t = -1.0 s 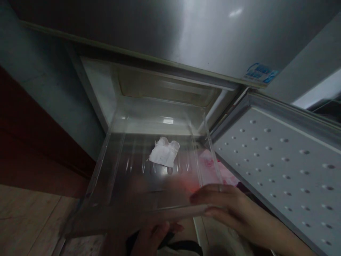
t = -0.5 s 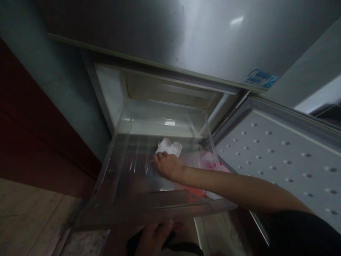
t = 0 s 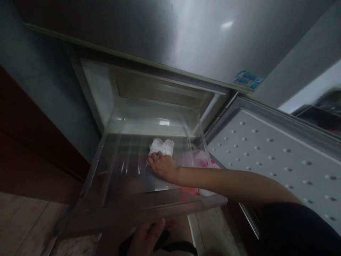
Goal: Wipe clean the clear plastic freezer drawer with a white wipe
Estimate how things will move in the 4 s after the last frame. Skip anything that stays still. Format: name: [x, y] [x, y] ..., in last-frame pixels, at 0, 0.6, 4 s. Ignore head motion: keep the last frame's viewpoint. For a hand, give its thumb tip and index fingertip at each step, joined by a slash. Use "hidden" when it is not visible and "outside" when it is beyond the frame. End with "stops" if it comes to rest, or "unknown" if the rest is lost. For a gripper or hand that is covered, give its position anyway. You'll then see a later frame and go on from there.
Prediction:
white wipe: [160, 151] [159, 149] [195, 158]
right hand: [151, 162]/[151, 160] [157, 159]/[154, 157] [200, 170]/[199, 172]

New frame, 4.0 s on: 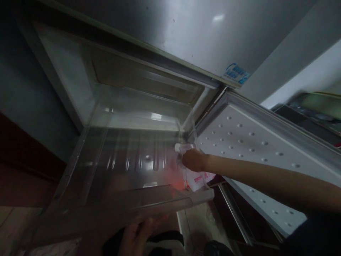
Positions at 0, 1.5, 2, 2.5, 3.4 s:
white wipe: [184, 152] [181, 138] [179, 140] [182, 151] [191, 181]
right hand: [188, 164]/[187, 166] [190, 146]/[178, 145] [186, 146]/[177, 147] [185, 163]/[184, 163] [199, 184]/[197, 194]

